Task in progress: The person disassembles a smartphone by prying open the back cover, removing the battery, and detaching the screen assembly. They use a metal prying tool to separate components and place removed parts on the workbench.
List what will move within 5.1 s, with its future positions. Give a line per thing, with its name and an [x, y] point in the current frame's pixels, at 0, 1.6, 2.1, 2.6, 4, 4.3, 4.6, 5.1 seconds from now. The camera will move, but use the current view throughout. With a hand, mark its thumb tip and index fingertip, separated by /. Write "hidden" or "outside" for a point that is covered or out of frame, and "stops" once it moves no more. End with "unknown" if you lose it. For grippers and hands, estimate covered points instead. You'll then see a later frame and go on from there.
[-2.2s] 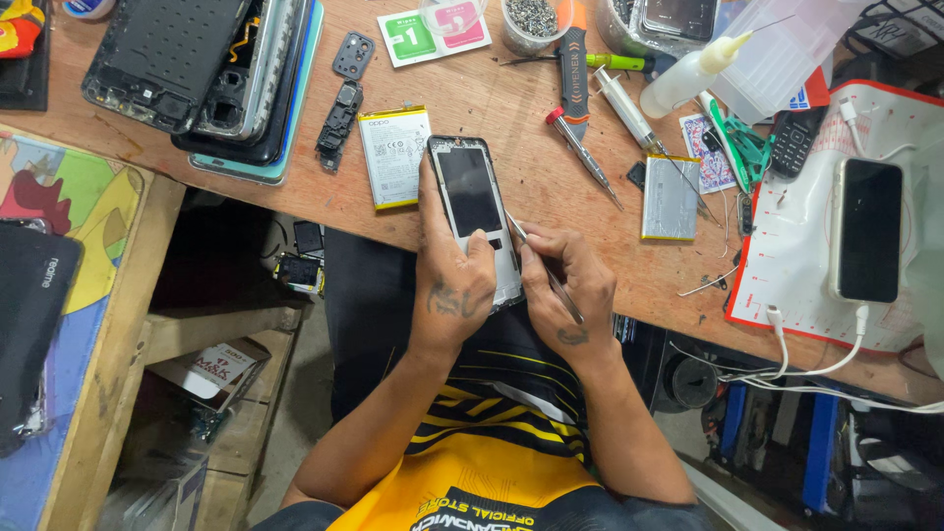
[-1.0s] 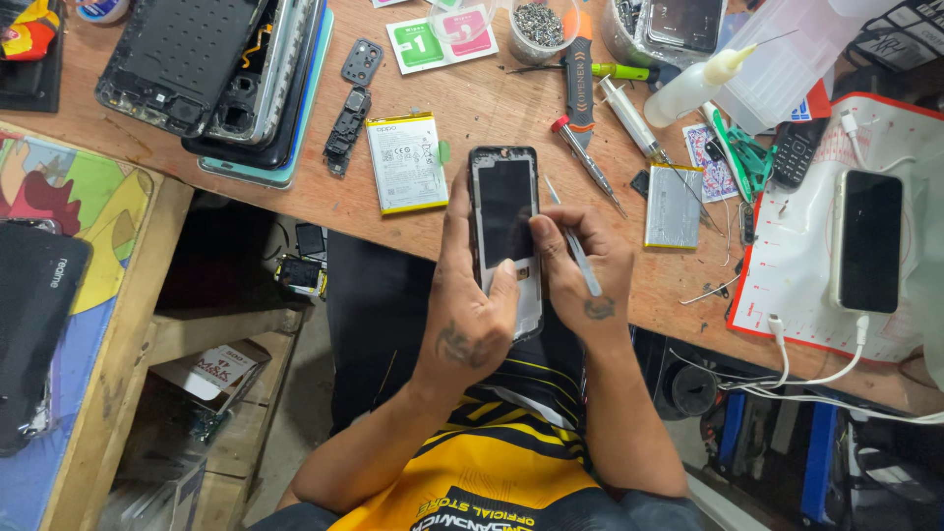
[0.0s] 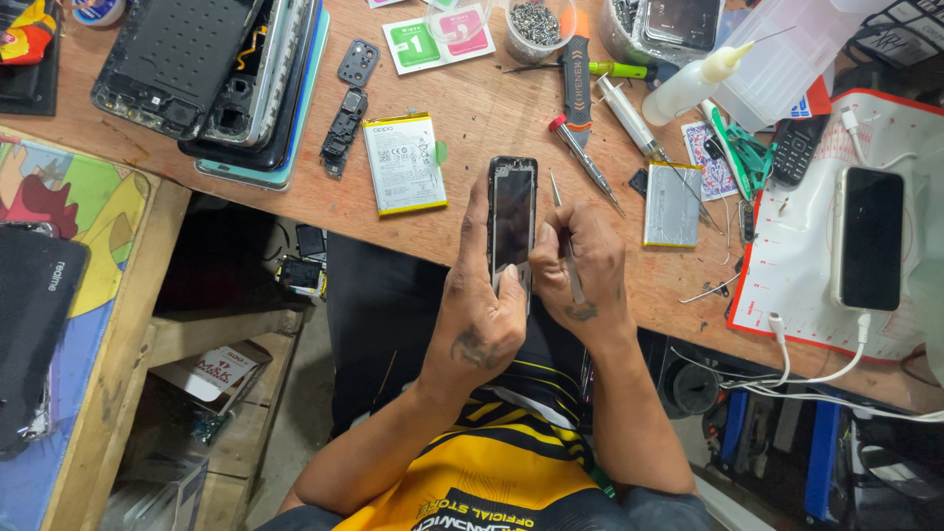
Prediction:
phone frame with black and silver panel: [512, 239] [486, 206] [486, 206] [486, 206] [486, 206] [486, 206] [486, 206] [550, 199]
thin metal prying tool: [566, 240] hidden hidden outside hidden outside [574, 223] [622, 234]
left hand: [505, 276]/[481, 168] [491, 176]/[503, 201] [480, 181]/[489, 199] [490, 182]/[496, 203] [469, 180]/[480, 212] [473, 178]/[483, 212] [487, 171]/[491, 204] [473, 177]/[477, 155]

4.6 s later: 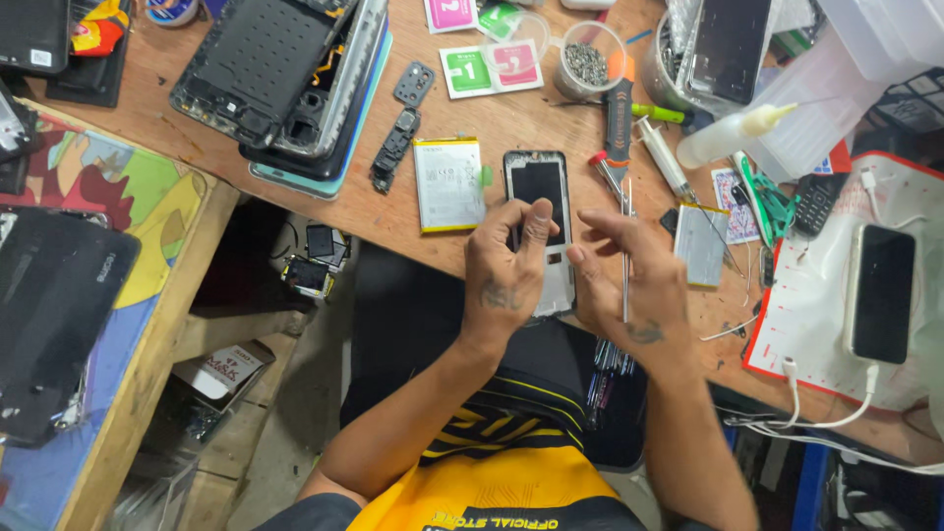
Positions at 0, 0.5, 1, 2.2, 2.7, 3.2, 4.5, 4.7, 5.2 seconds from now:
phone frame with black and silver panel: [538, 233] [594, 230] [548, 249] [523, 248] [522, 252] [517, 250] [521, 248] [519, 247] [523, 254]
thin metal prying tool: [627, 258] [665, 270] [624, 285] [615, 309] [591, 309] [585, 314] [581, 313] [577, 306] [579, 294]
left hand: [550, 203]/[544, 232] [531, 207]/[536, 186] [560, 247]/[571, 207] [529, 243]/[519, 181] [527, 248]/[519, 190] [521, 248]/[511, 192] [516, 249]/[488, 155] [516, 246]/[486, 153] [520, 254]/[489, 157]
right hand: [574, 250]/[591, 215] [615, 255]/[639, 242] [569, 272]/[591, 251] [601, 284]/[591, 255] [571, 280]/[579, 276] [564, 288]/[575, 286] [566, 293]/[573, 287] [563, 282]/[567, 274] [565, 272]/[568, 261]

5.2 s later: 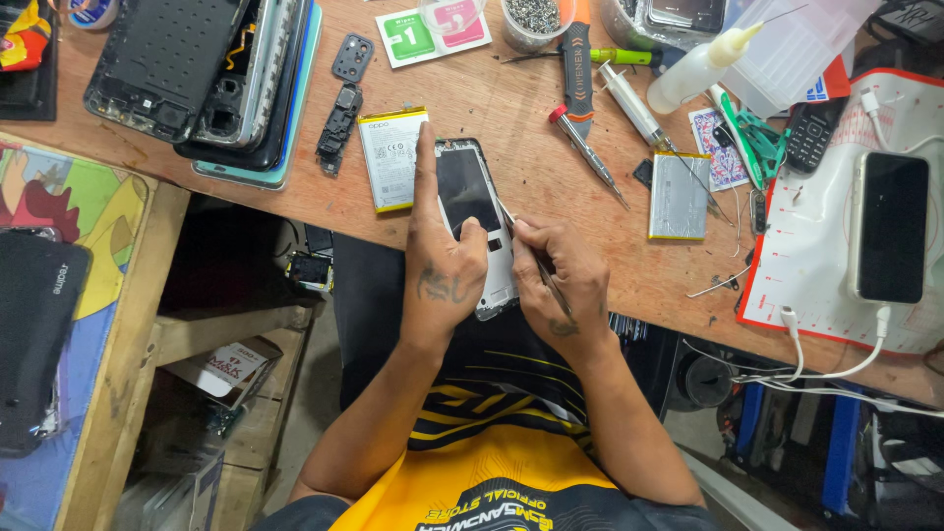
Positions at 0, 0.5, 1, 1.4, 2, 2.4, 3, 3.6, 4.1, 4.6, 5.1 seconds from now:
phone frame with black and silver panel: [476, 226] [475, 226] [471, 228] [473, 227] [476, 228] [476, 230] [492, 240] [488, 229] [755, 164] [792, 176] [762, 184]
thin metal prying tool: [537, 263] [535, 258] [532, 249] [536, 254] [540, 234] [555, 226] [590, 252] [621, 229] [784, 279] [802, 295] [780, 292]
left hand: [468, 225]/[418, 124] [465, 225]/[416, 127] [466, 225]/[417, 127] [464, 226]/[412, 129] [461, 230]/[412, 133] [462, 228]/[415, 132] [510, 215]/[506, 216] [480, 200]/[486, 227] [503, 195]/[507, 145] [587, 302]/[607, 262] [540, 227]/[535, 170]
right hand: [521, 240]/[522, 228] [520, 236]/[521, 224] [514, 225]/[514, 211] [518, 231]/[517, 218] [519, 217]/[512, 203] [535, 211]/[529, 197] [560, 232]/[541, 228] [622, 236]/[602, 222] [735, 232]/[770, 237] [759, 253]/[791, 264] [735, 252]/[766, 265]

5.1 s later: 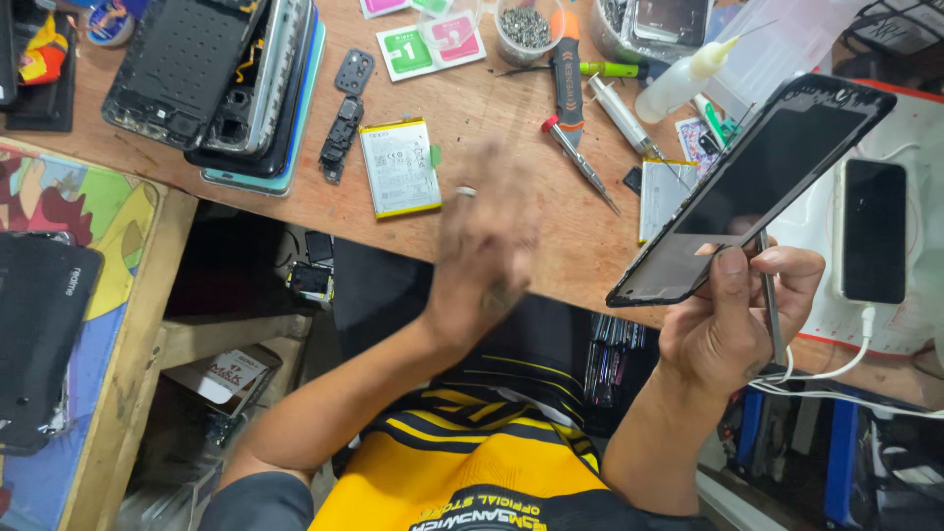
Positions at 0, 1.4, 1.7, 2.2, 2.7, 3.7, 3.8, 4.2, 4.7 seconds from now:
phone frame with black and silver panel: [752, 192] [679, 193] [642, 192] [682, 186] [716, 194] [506, 217] [501, 220] [492, 221] [490, 222]
thin metal prying tool: [770, 295] [720, 286] [691, 276] [715, 282] [740, 297] [571, 253] [581, 262] [561, 276] [551, 264]
left hand: [538, 231]/[534, 176] [577, 330]/[573, 257] [560, 337]/[557, 341] [551, 292]/[561, 230] [568, 312]/[575, 256] [501, 214]/[498, 149] [498, 213]/[494, 151] [485, 216]/[438, 141] [484, 217]/[435, 138]
right hand: [727, 256]/[757, 269] [678, 249]/[713, 255] [650, 244]/[679, 249] [678, 246]/[712, 246] [699, 258]/[734, 265] [537, 255]/[555, 221] [558, 249]/[564, 207] [548, 260]/[545, 242] [536, 247]/[536, 230]

